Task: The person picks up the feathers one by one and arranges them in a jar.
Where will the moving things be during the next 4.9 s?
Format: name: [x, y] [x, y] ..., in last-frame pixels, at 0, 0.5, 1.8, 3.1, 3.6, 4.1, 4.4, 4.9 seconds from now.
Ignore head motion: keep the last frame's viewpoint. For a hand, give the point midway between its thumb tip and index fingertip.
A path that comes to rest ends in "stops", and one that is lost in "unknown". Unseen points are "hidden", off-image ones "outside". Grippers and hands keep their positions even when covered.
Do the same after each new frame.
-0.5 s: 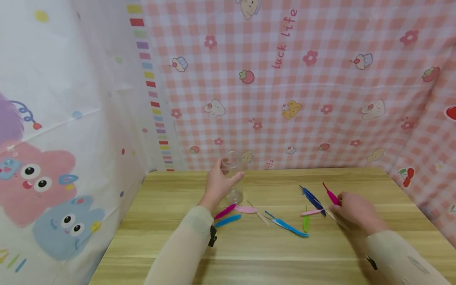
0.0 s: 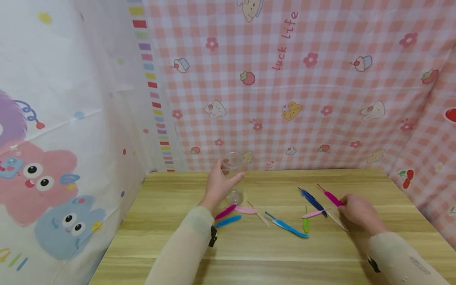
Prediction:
magenta feather: [332, 198] [325, 171] [235, 169] [230, 178] stops
right hand: [334, 203] [331, 175] [250, 149] unknown

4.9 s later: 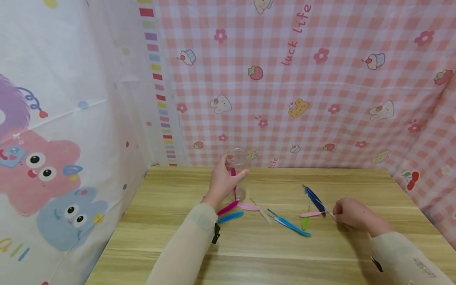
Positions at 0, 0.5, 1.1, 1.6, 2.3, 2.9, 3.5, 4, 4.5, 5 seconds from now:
beige feather: [333, 215] [334, 212] [337, 215] [338, 213] [325, 178] [261, 141] [246, 149] hidden hidden hidden
right hand: [329, 213] [335, 209] [338, 215] [340, 212] [326, 175] [270, 136] [251, 143] [257, 156] [301, 190] [326, 198]

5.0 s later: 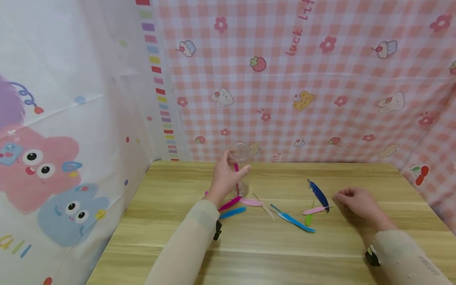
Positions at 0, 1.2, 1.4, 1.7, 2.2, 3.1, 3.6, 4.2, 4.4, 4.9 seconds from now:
light pink feather: [313, 211] [313, 211] [313, 211] [315, 211] [316, 210] [306, 206] [306, 206] [303, 199] [299, 194] [273, 161]
right hand: [331, 193] [323, 194] [322, 195] [319, 199] [323, 204] [301, 203] [301, 204] [295, 195] [291, 190] [268, 154]

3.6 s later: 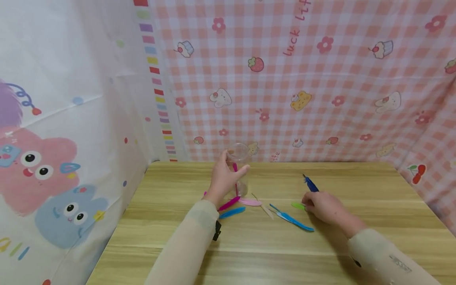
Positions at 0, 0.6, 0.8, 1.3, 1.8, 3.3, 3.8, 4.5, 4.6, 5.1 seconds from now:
light pink feather: [305, 205] [302, 198] [298, 194] [273, 160] [251, 125] hidden hidden hidden hidden hidden
bright blue feather: [294, 222] [294, 222] [294, 222] [294, 222] [294, 222] [293, 223] [295, 213] [267, 139] [262, 141] [258, 138]
right hand: [299, 204] [294, 195] [289, 189] [267, 154] [246, 119] [301, 229] [303, 212] [277, 139] [273, 140] [268, 138]

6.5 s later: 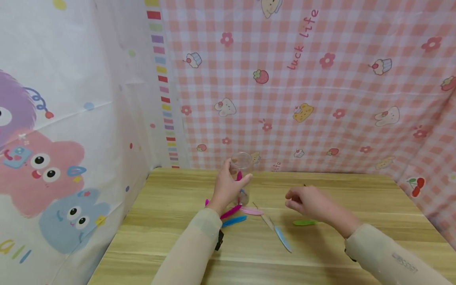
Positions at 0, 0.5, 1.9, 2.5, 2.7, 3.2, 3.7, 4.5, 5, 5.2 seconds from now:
pale blue feather: [283, 239] [283, 239] [283, 239] [283, 239] [283, 239] [283, 239] [284, 236] [293, 217] [273, 152] [267, 153]
right hand: [282, 200] [293, 239] [295, 241] [295, 241] [295, 241] [297, 238] [287, 246] [298, 221] [285, 160] [279, 156]

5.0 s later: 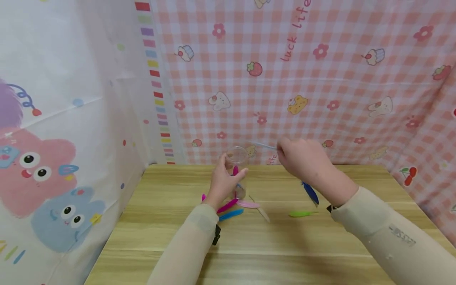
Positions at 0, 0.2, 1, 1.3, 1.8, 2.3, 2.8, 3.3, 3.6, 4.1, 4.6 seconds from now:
pale blue feather: [266, 146] [260, 147] [244, 156] hidden hidden hidden hidden hidden hidden hidden hidden
lime green feather: [301, 214] [301, 214] [301, 214] [301, 214] [296, 213] [294, 213] [292, 207] [290, 201] [289, 198] [268, 146] [248, 137]
right hand: [280, 153] [274, 149] [255, 149] [275, 170] [293, 210] [291, 213] [291, 212] [288, 201] [285, 195] [265, 150] [247, 139]

